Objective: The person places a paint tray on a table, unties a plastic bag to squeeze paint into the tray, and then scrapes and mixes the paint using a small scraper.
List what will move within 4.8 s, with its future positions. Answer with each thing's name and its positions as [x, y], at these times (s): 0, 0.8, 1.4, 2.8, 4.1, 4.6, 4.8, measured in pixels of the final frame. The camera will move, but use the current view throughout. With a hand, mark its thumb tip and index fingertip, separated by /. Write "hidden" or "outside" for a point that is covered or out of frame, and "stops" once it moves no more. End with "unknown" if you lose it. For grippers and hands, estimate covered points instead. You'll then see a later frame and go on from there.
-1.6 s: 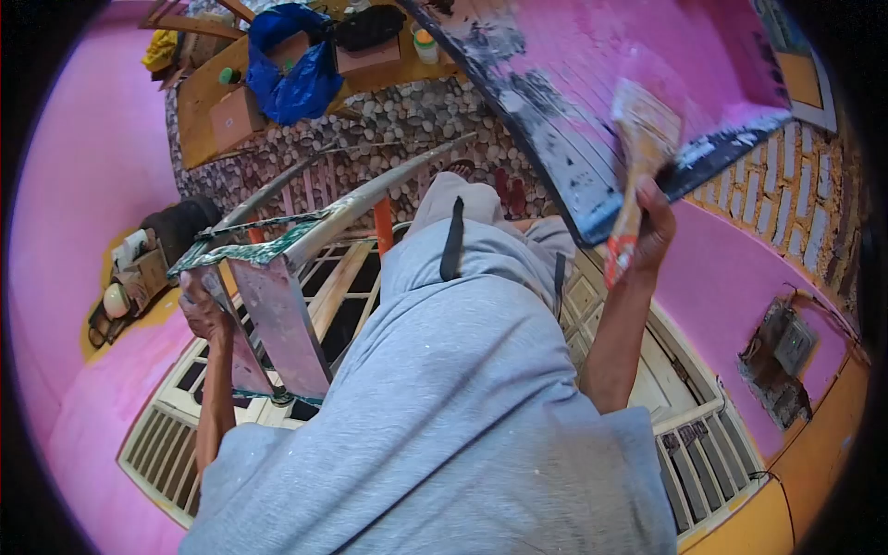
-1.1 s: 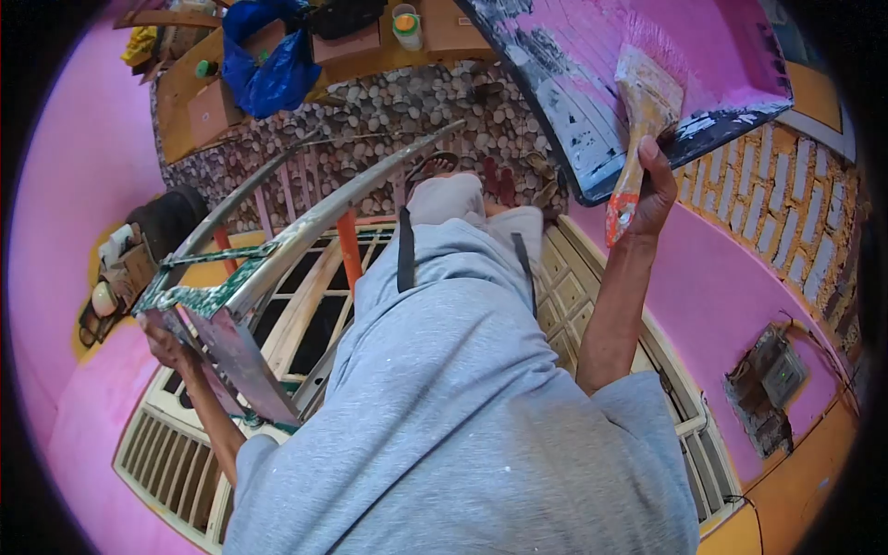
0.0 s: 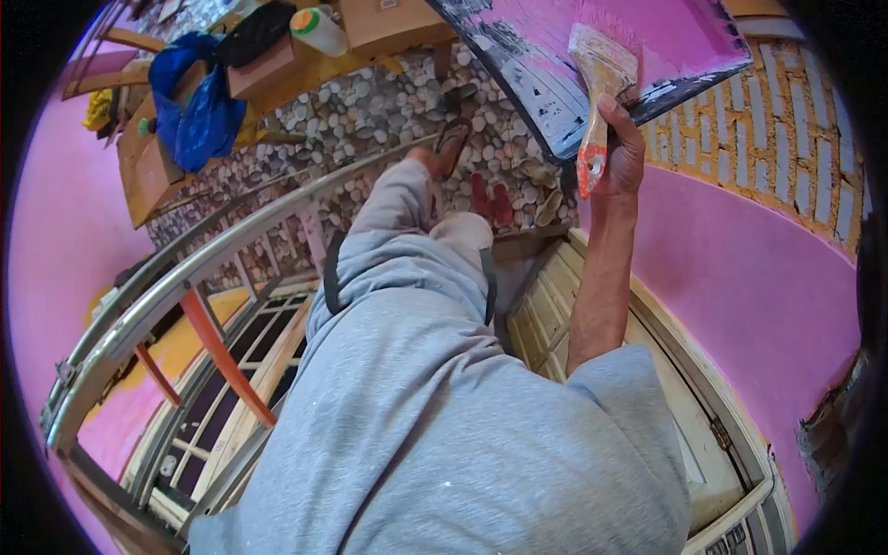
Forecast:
paint tray with pink paint: [604, 49] [597, 35] [593, 22] outside hidden hidden hidden
wooden-handled paintbrush: [602, 86] [599, 68] [604, 58] outside hidden hidden hidden
left hand: [458, 145]/[450, 145] [481, 42]/[473, 41] [481, 129]/[474, 130] outside unknown
right hand: [604, 102]/[600, 75] [602, 70]/[601, 72] [609, 64]/[605, 61] outside unknown

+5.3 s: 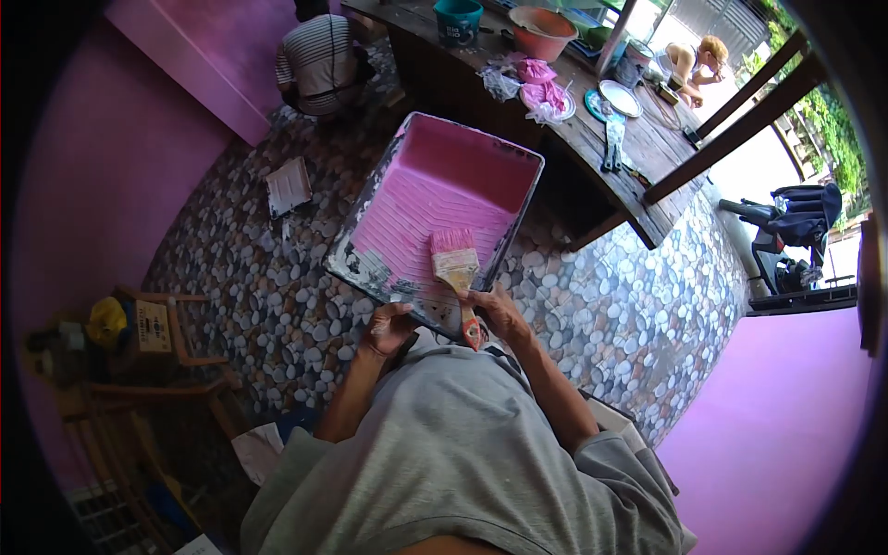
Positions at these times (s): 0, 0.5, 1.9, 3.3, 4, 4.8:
paint tray with pink paint: [438, 222] [358, 98] [340, 6] [366, 9] [385, 9] [448, 7]
wooden-handled paintbrush: [458, 275] [339, 132] [305, 4] outside outside outside
teal plastic bucket: [458, 21] [458, 21] [458, 21] [459, 19] [471, 16] [480, 30]
left hand: [407, 305]/[418, 293] [295, 160]/[302, 154] [301, 5]/[305, 8] [318, 19]/[320, 21] [325, 18]/[336, 21] outside/[414, 0]
right hand: [465, 295]/[459, 293] [479, 104]/[446, 117] [366, 20]/[366, 29] [440, 15]/[449, 18] [451, 13]/[458, 16] [449, 49]/[452, 63]

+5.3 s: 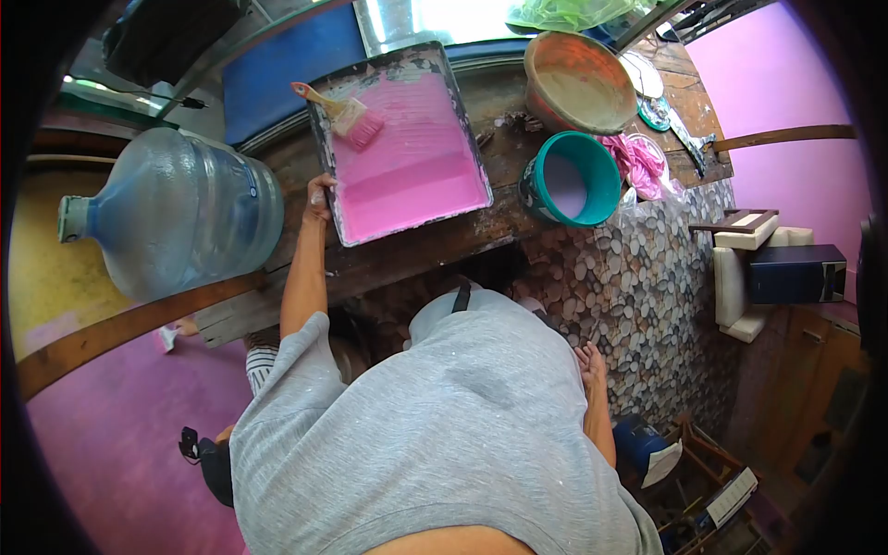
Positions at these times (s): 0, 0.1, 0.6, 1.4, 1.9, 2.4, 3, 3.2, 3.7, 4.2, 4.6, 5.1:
plastic bag of pink paint: [619, 150] [619, 150] [619, 150] [621, 149] [629, 154] [665, 189] [674, 246] [675, 278] [646, 320] [605, 314] [588, 316] [584, 310]
small scraper with pink-stained blade: [598, 191] [598, 191] [598, 191] [598, 191] [598, 191] [598, 191] [598, 191] [598, 191] [598, 191] [598, 191] [534, 246] [540, 248]
left hand: [333, 182]/[328, 185] [335, 181]/[330, 184] [302, 198]/[305, 194] [480, 361]/[463, 355] [505, 336]/[489, 330] [586, 302]/[582, 287] [581, 311]/[574, 298] [566, 298]/[561, 288] [529, 325]/[519, 316] [546, 255]/[549, 252] [513, 227]/[512, 225] [514, 230]/[513, 229]
right hand: [588, 340]/[585, 345] [588, 339]/[583, 344] [626, 267]/[625, 267] [628, 155]/[621, 145] [642, 146]/[635, 140] [676, 187]/[675, 180] [698, 246]/[695, 244] [699, 272]/[695, 270] [659, 332]/[658, 329] [611, 330]/[611, 329] [593, 329]/[594, 329] [591, 324]/[591, 324]

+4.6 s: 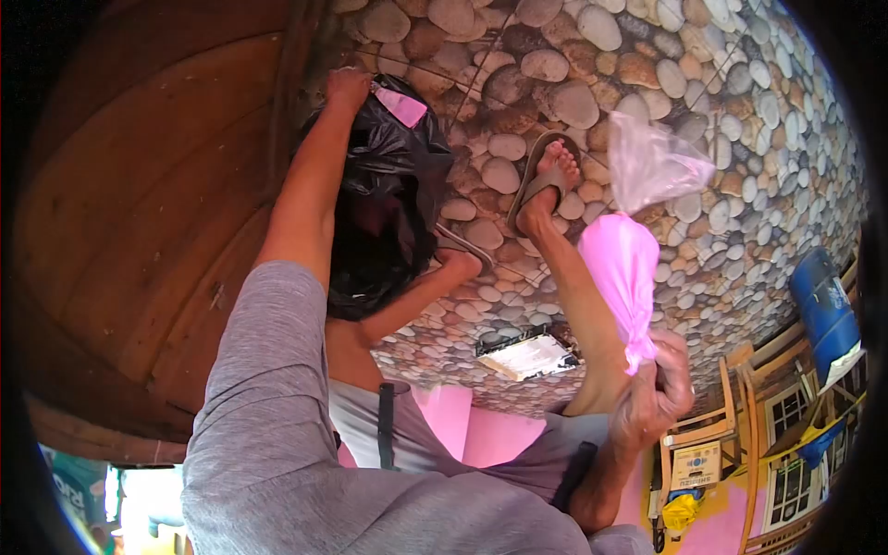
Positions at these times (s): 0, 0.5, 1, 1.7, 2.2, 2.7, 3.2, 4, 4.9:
plastic bag of pink paint: [620, 271] [597, 251] [656, 387] hidden hidden hidden hidden hidden hidden
left hand: [363, 82]/[365, 79] [364, 89]/[369, 84] [390, 183]/[379, 140] outside outside unknown
right hand: [635, 350]/[641, 345] [621, 332]/[623, 328] [664, 445]/[664, 435] unknown

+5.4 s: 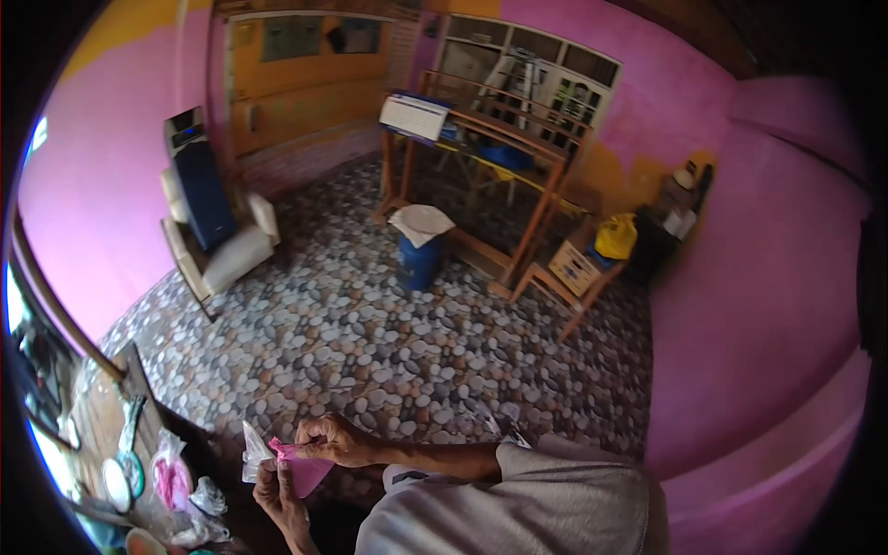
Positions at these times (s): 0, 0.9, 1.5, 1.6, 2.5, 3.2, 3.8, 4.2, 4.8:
plastic bag of pink paint: [302, 469] [405, 438] [429, 414] [433, 412] [440, 407] [433, 420] [433, 418] [417, 422] [329, 529]
left hand: [283, 461]/[290, 468] [390, 420]/[393, 427] [423, 398]/[423, 402] [428, 396]/[428, 400] [434, 391]/[433, 395] [427, 395]/[430, 400] [427, 397]/[427, 401] [403, 403]/[403, 408] [336, 538]/[309, 504]
right hand: [300, 455]/[304, 451] [405, 430]/[399, 416] [450, 385]/[406, 403] [449, 383]/[406, 399] [463, 382]/[423, 387] [431, 415]/[427, 402] [433, 416]/[428, 408] [427, 422]/[424, 415] [321, 527]/[322, 521]

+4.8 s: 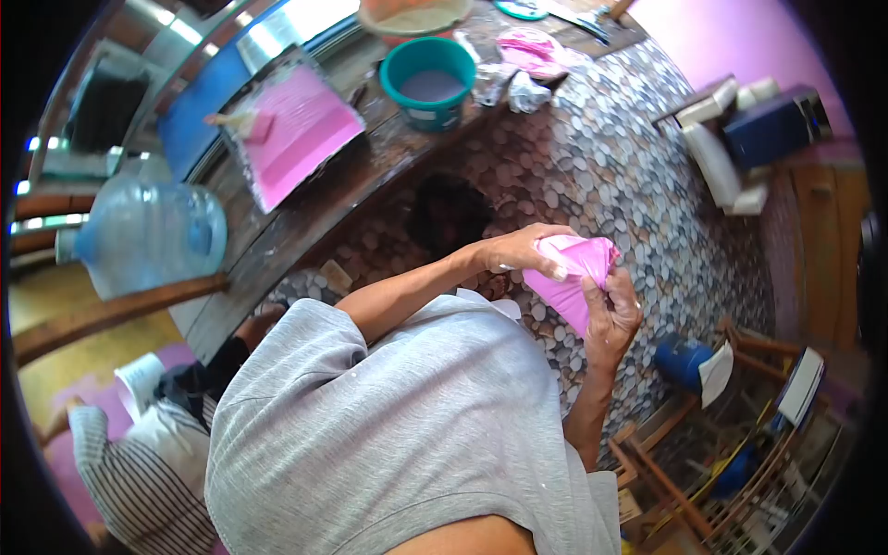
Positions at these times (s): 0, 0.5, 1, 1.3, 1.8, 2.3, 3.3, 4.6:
plastic bag of pink paint: [569, 277] [466, 222] [378, 219] [336, 198] [319, 180] [317, 160] [312, 160] [288, 176]
left hand: [559, 285]/[585, 252] [470, 244]/[479, 200] [388, 228]/[412, 204] [349, 201]/[370, 182] [332, 180]/[352, 170] [326, 149]/[341, 139] [320, 144]/[333, 135] [287, 161]/[296, 151]
right hand: [587, 277]/[592, 280] [469, 211]/[471, 202] [363, 208]/[364, 198] [323, 179]/[326, 170] [304, 179]/[318, 147] [299, 174]/[327, 136] [304, 164]/[321, 139] [283, 177]/[288, 159]

